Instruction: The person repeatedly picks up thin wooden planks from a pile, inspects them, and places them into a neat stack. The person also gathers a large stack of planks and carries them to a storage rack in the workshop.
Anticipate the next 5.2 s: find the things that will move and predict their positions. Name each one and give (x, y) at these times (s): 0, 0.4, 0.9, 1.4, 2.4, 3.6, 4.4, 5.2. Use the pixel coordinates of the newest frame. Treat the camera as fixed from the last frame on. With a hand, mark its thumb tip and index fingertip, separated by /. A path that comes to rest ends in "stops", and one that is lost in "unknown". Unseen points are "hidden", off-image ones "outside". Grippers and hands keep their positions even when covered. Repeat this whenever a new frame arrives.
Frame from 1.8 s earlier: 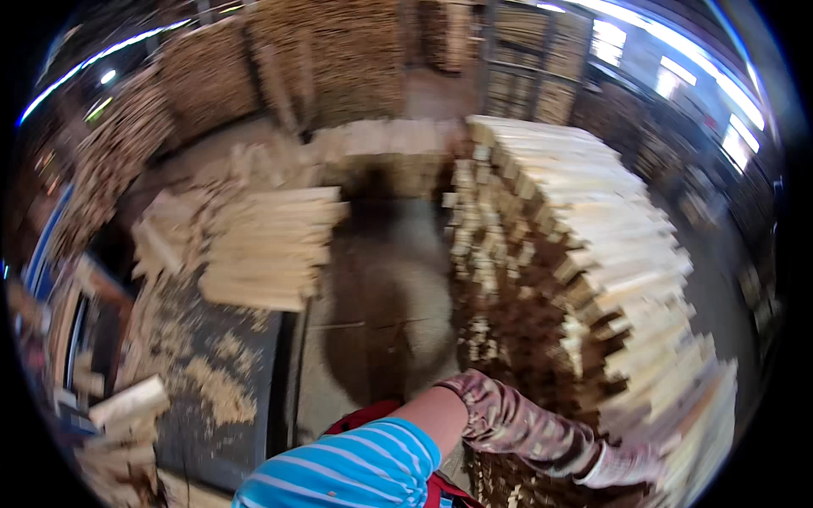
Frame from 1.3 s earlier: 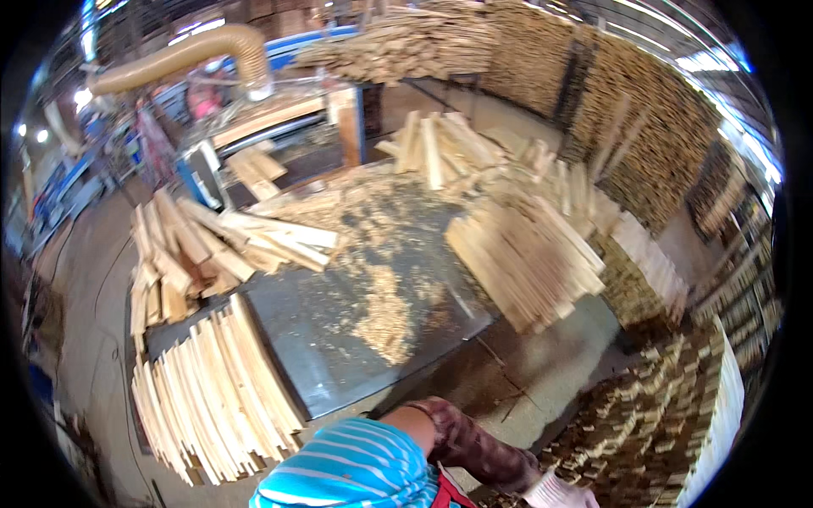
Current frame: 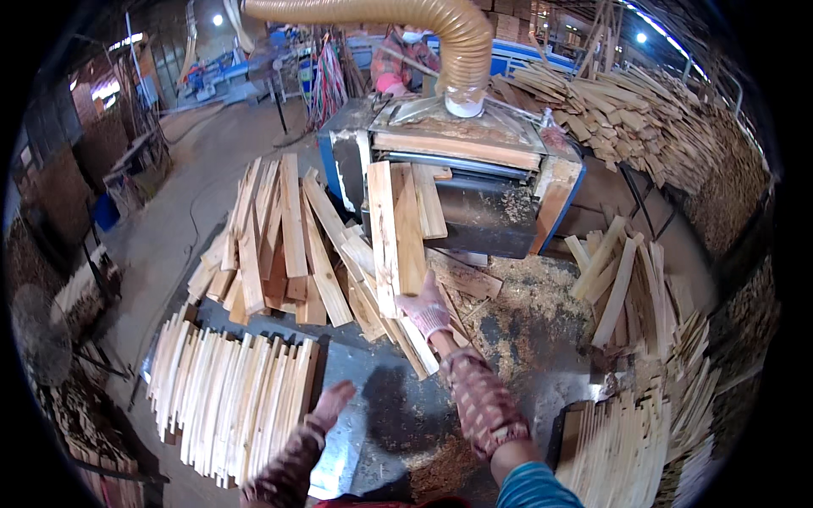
pale wooden plank with dark grain: (382, 235) (359, 227) (366, 364) (380, 396) (359, 389) (369, 391) (370, 410) (370, 410)
tan wooden plank: (409, 235) (406, 291) (409, 292) (409, 292) (409, 292) (409, 292) (409, 292) (392, 400)
thin pale wooden plank: (428, 201) (428, 201) (428, 201) (400, 255) (374, 395) (380, 397) (380, 416) (380, 416)
thin pale wooden plank: hidden hidden (430, 189) (430, 189) (428, 214) hidden hidden hidden
thin pale wooden plank: hidden hidden hidden (448, 180) (448, 180) (425, 207) (376, 322) (369, 375)
left hand: (354, 391)/(354, 383) (393, 296)/(384, 285) (383, 427)/(378, 414) (382, 450)/(381, 445) (379, 449)/(360, 445) (395, 449)/(373, 443) (363, 396)/(336, 364) (381, 403)/(353, 383)
right hand: (404, 301)/(434, 278) (452, 365)/(449, 367) (407, 376)/(417, 370) (415, 338)/(423, 333) (415, 279)/(444, 251) (422, 263)/(449, 238) (459, 341)/(469, 312) (406, 453)/(398, 434)

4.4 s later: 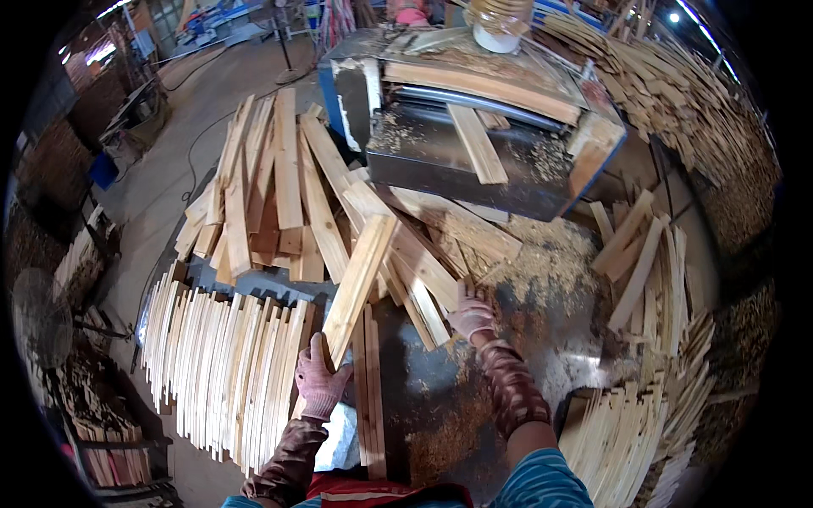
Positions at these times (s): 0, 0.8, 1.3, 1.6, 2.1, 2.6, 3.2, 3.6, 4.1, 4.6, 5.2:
tan wooden plank: (406, 250) (378, 385) (372, 411) stops
thin pale wooden plank: (358, 290) (353, 351) (308, 360) (303, 371) hidden hidden hidden hidden hidden hidden hidden
thin pale wooden plank: (476, 142) (476, 142) (450, 170) (409, 253) (312, 340) (305, 384) stops
knotty tan wooden plank: (493, 121) (493, 121) (493, 121) (493, 121) (451, 159) (388, 311) (363, 327) (358, 320) (470, 349) (555, 430) hidden
thin pale wooden plank: hidden hidden (502, 138) (502, 138) (502, 138) (502, 138) (423, 136) (401, 166) (475, 367) (564, 430) hidden
thin pale wooden plank: hidden hidden hidden hidden hidden (452, 132) (452, 132) (452, 132) (452, 132) (452, 132) (425, 163)
wooden plank with dark crack: hidden hidden hidden hidden hidden hidden hidden hidden (387, 265) (386, 253) (341, 300)
left hand: (348, 369)/(317, 336) (368, 380)/(336, 356) (303, 423)/(289, 403) (313, 410)/(277, 385) (311, 404)/(302, 385) (366, 381)/(340, 348) (368, 368)/(381, 352) (364, 363)/(376, 349) (470, 439)/(461, 395) (409, 321)/(403, 322) (381, 385)/(383, 382)
right hand: (452, 304)/(464, 272) (396, 437)/(387, 415) (460, 235)/(488, 201) (399, 352)/(428, 313) (447, 230)/(477, 196) (382, 388)/(412, 355) (436, 196)/(463, 171) (424, 225)/(448, 197) (435, 447)/(461, 418) (527, 441)/(549, 428) (419, 237)/(446, 208)

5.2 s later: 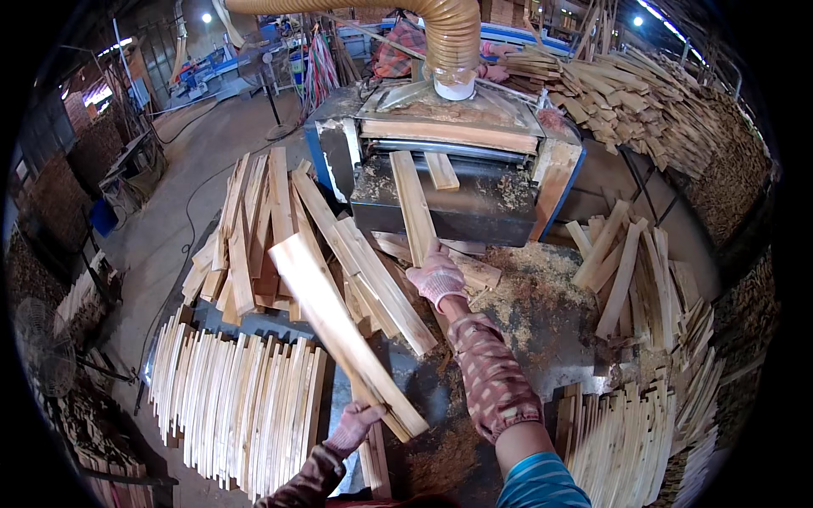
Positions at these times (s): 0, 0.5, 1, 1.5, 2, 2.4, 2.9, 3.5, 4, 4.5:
thin pale wooden plank: (413, 207) (440, 354) (348, 345) (368, 409) (368, 415) hidden hidden hidden hidden hidden
wooden plank with dark crack: (346, 333) (238, 281) (277, 254) (277, 254) (277, 254) (277, 254) (277, 254) (276, 255) (281, 238) (244, 249)
thin pale wooden plank: (387, 286) (387, 286) (387, 286) (384, 361) (383, 413) stops
bunch of loose wooden planks: hidden hidden hidden hidden (368, 283) (374, 279) (357, 259) (298, 237) (303, 246) (303, 246)
long whitish wooden plank: (441, 170) (441, 170) (441, 170) (441, 170) (441, 170) (441, 170) (441, 170) (402, 239) (371, 291) (371, 291)
left hand: (383, 406)/(385, 405) (248, 282)/(256, 275) (362, 387)/(367, 375) (369, 443)/(358, 435) (360, 414)/(337, 403) (378, 309)/(354, 319) (382, 280)/(356, 281) (294, 261)/(291, 258) (277, 246)/(281, 245) (237, 241)/(247, 241)
right hand: (413, 273)/(436, 246) (445, 424)/(457, 398) (394, 374)/(404, 347) (400, 447)/(409, 428) (400, 381)/(406, 366) (391, 319)/(398, 301) (417, 342)/(418, 326) (419, 322)/(421, 295) (505, 426)/(504, 409) (486, 450)/(498, 433)

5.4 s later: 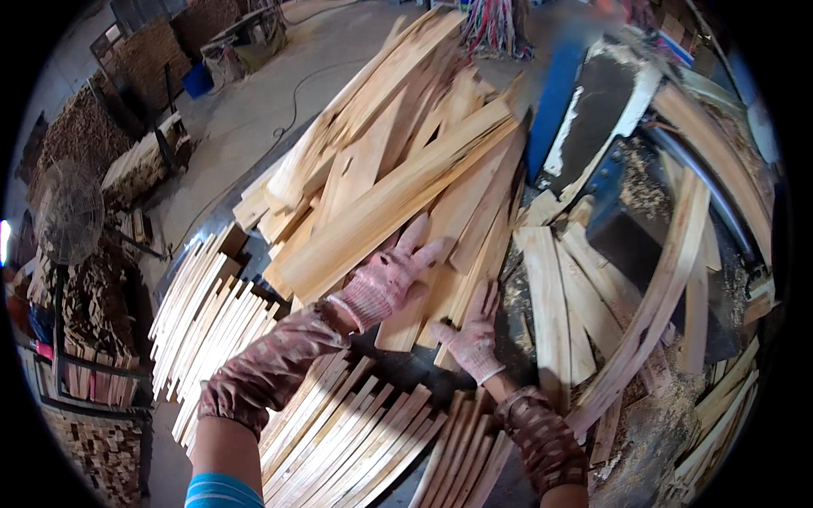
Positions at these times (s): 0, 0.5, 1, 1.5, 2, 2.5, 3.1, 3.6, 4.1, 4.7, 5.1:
wooden plank with dark crack: (400, 197) (390, 162) (405, 153) hidden hidden hidden hidden hidden hidden hidden hidden
bunch of loose wooden planks: (457, 241) (413, 209) (427, 183) (449, 186) (458, 192) (440, 180) (455, 191) stops
small bundle of wooden planks: (464, 451) (464, 451) (464, 451) (464, 451) (464, 451) (464, 451) (464, 451) (464, 451) (464, 451) (443, 467) (467, 495)
left hand: (420, 289)/(440, 241) (380, 225)/(397, 187) (382, 219)/(392, 172) (432, 268)/(439, 212) (448, 269)/(453, 217) (418, 227)/(415, 184) (548, 157)/(521, 135) (520, 150)/(503, 142) (445, 342)/(439, 301) outside/(416, 488) outside/(430, 506)
right hand: (427, 328)/(486, 281) (391, 254)/(452, 223) (397, 238)/(448, 212) (508, 232)/(508, 236) (527, 165)/(533, 139) (523, 182)/(540, 154) (519, 187)/(544, 169) (492, 228)/(513, 209) (510, 410)/(514, 392) outside outside

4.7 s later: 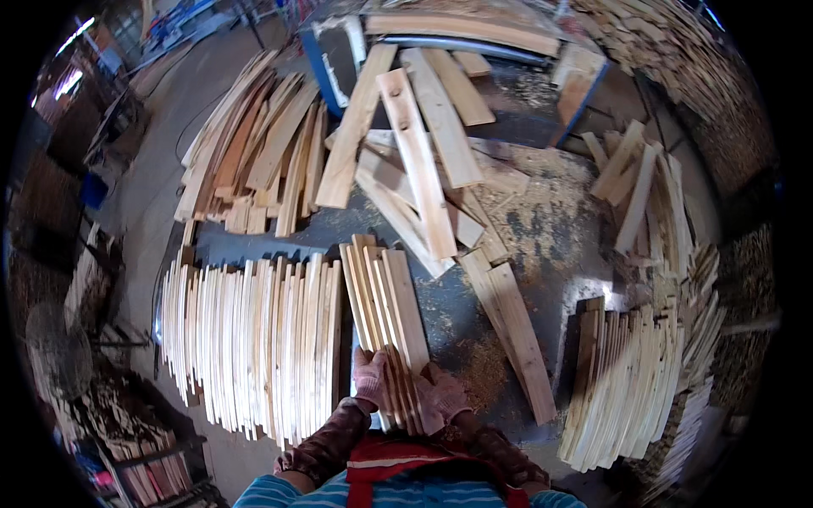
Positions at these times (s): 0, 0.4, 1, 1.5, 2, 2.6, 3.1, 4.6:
wooden plank with bark streak: (356, 124) (356, 124) (339, 123) (402, 284) (390, 313) (385, 325) (406, 336) (394, 333)
small bundle of wooden planks: (385, 324) (421, 340) stops
pair of tan wooden planks: (511, 333) (511, 333) (511, 333) (511, 333) (511, 333) (512, 318) (539, 351) (596, 377)
wide whitish wooden plank: (441, 117) (441, 117) (441, 117) (441, 117) (441, 117) (441, 117) (441, 117) (446, 229)
left hand: (392, 357)/(375, 348) (415, 373)/(404, 365) (309, 198)/(313, 197) (421, 384)/(415, 362) (378, 347)/(401, 333) (376, 388)/(376, 364) (438, 381)/(436, 354) (394, 366)/(387, 360)
right hand: (417, 378)/(428, 373) (432, 390)/(438, 380) (462, 266)/(458, 268) (421, 346)/(420, 333) (462, 367)/(476, 348) (528, 379)/(552, 354) (549, 407)/(575, 396) (455, 316)/(496, 273)

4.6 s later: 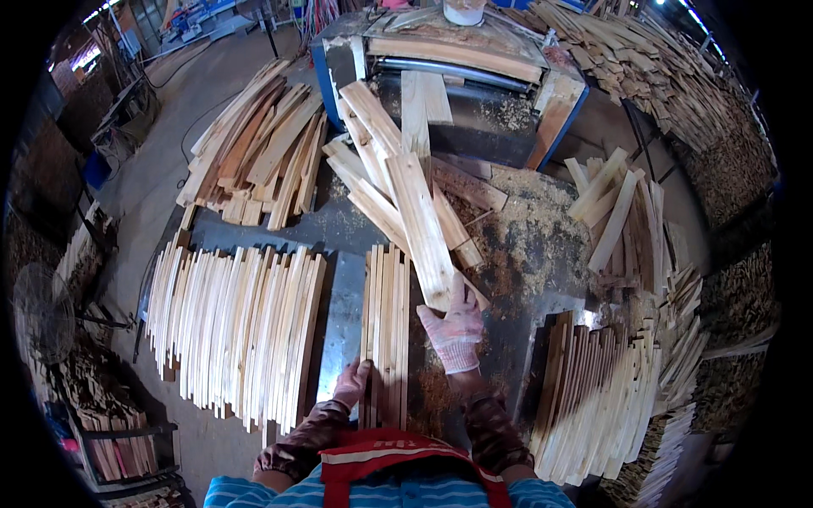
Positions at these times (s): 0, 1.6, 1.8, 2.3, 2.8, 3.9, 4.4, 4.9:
wide whitish wooden plank: (422, 231) (258, 146) (295, 81) hidden hidden hidden hidden hidden
smooth pale wooden plank: (414, 114) (414, 114) (417, 143) (442, 307) (443, 295) (436, 292) (380, 292) (345, 243)
thin tan wooden plank: (436, 98) (436, 98) (436, 98) (436, 98) (436, 109) (290, 119) (290, 147) hidden
thin tan wooden plank: hidden hidden hidden (464, 77) (464, 77) (464, 77) (464, 77) (442, 155)
left hand: (365, 360)/(359, 355) (235, 174)/(248, 171) (301, 115)/(359, 120) unknown
right hand: (423, 310)/(463, 274) (436, 224)/(440, 214) (417, 212)/(416, 214) (460, 390)/(464, 387) (442, 177)/(468, 155) (435, 367)/(456, 342) (416, 323)/(419, 293) (455, 233)/(462, 222)

